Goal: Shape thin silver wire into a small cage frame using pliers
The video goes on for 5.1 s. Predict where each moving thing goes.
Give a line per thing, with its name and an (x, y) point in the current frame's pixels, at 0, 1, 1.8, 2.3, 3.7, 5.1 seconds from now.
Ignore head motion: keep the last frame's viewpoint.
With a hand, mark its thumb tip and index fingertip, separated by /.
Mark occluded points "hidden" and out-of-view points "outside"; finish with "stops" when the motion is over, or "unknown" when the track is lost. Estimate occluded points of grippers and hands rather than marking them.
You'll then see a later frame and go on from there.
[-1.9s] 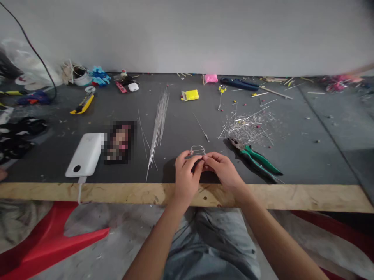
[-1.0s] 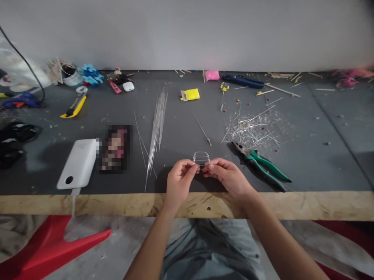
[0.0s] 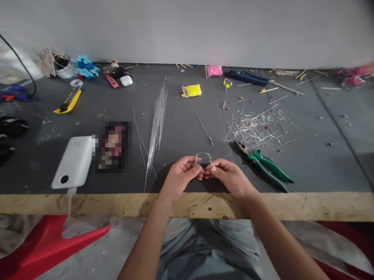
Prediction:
small silver wire cage frame: (203, 161) (197, 160) (203, 167) (203, 167) hidden (204, 171)
left hand: (202, 167)/(202, 162) (201, 164)/(195, 165) (202, 169)/(203, 167) (202, 167)/(203, 168) stops
right hand: (210, 168)/(208, 170) (204, 164)/(201, 163) (206, 169)/(206, 173) (206, 168)/(206, 172) (204, 170)/(203, 173) (209, 168)/(207, 170)

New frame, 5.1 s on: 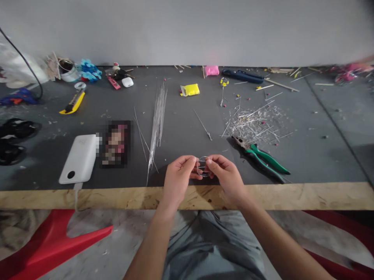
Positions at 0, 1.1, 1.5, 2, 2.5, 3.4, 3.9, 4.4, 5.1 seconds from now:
small silver wire cage frame: (202, 164) (203, 163) (204, 163) (207, 157) (206, 156) (206, 157) (204, 158) (205, 160) (205, 163)
left hand: (197, 158)/(199, 162) (198, 158)/(201, 163) (200, 158)/(203, 164) (201, 155)/(200, 154) (201, 158)/(201, 154) (203, 160)/(204, 158) (201, 161)/(202, 156) (202, 161)/(205, 158) (202, 160)/(204, 165)
right hand: (207, 160)/(205, 163) (208, 162)/(209, 161) (209, 162)/(210, 161) (212, 159)/(211, 158) (211, 160)/(210, 159) stops

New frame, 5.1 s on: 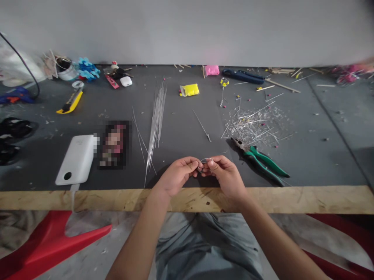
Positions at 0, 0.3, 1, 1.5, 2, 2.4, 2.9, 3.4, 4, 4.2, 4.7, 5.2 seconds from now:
left hand: (201, 163)/(202, 168) (201, 158)/(199, 158) (202, 160)/(204, 158) (201, 164)/(203, 163) (201, 168)/(205, 166) (201, 169)/(203, 168) (200, 170)/(201, 171) (200, 170)/(200, 172) (199, 168)/(201, 167) (199, 165)/(198, 165) (201, 166)/(203, 164) (206, 167)/(206, 171)
right hand: (209, 162)/(207, 163) (211, 158)/(209, 160) (208, 163)/(208, 162) (208, 165)/(205, 164) (206, 166)/(204, 164) (205, 167)/(203, 167) (205, 169)/(203, 169) (206, 169)/(204, 170) (204, 166)/(203, 164) (203, 167)/(205, 161) (208, 164)/(208, 164) (211, 161)/(208, 164)

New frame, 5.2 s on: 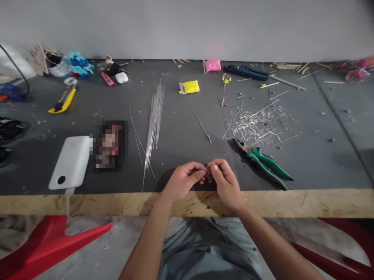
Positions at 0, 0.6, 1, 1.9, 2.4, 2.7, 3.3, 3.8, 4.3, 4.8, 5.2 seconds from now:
small silver wire cage frame: (208, 170) (213, 172) (212, 167) (211, 164) (211, 165) (211, 165) (214, 166) (214, 167) (213, 166) (218, 167) (216, 167)
left hand: (207, 171)/(207, 175) (214, 179)/(214, 180) (209, 166)/(209, 164) (207, 165)/(207, 165) (208, 166)/(212, 166) (207, 166)/(212, 166) (215, 165)/(216, 172) (215, 168)/(213, 175) (215, 171)/(209, 166) (213, 168)/(213, 165) (210, 167)/(212, 164)
right hand: (212, 165)/(209, 168) (217, 165)/(210, 171) (218, 161)/(213, 164) (217, 165)/(212, 166) (219, 163)/(213, 166) (218, 164)/(213, 166) (221, 162)/(216, 166) (220, 163)/(215, 167) (219, 163)/(213, 164) (216, 165)/(219, 156) (216, 165)/(216, 158)

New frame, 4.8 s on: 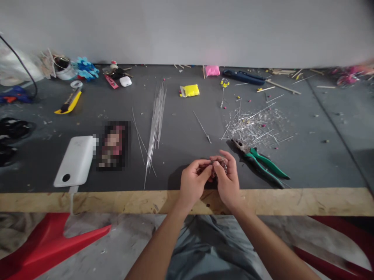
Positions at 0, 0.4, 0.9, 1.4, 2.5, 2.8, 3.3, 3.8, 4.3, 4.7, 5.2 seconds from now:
left hand: (213, 166)/(212, 164) (210, 165)/(212, 163) (209, 167)/(212, 163) (206, 166)/(210, 165) (208, 167)/(212, 164) (208, 168)/(214, 167) (208, 169)/(214, 169) (210, 171)/(212, 178) (211, 172)/(209, 180) (209, 171)/(212, 177) (209, 168)/(214, 170)
right hand: (216, 163)/(219, 155) (216, 164)/(215, 157) (216, 160)/(212, 161) (214, 160)/(207, 162) (216, 161)/(208, 162) (216, 162)/(207, 162) (215, 163)/(208, 161) (214, 164)/(209, 166) stops

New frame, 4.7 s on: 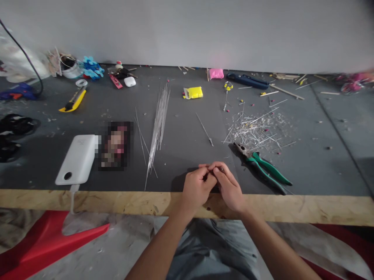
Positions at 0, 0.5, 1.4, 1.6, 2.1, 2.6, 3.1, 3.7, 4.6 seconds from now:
small silver wire cage frame: hidden hidden hidden hidden (218, 171) (216, 169) (216, 172) (236, 186) (197, 176)
left hand: (211, 174)/(213, 181) (211, 171)/(216, 173) (213, 172)/(216, 181) (213, 172)/(217, 178) (214, 174)/(215, 172) (212, 172)/(213, 170) (209, 169)/(214, 168) (239, 207)/(246, 197) (194, 177)/(186, 165)
right hand: (215, 169)/(210, 171) (217, 167)/(210, 169) (218, 169)/(210, 169) (218, 167)/(212, 167) (230, 161)/(217, 160) (247, 166)/(254, 160) (253, 174)/(259, 167) (242, 182)/(244, 195) (245, 168)/(249, 160)

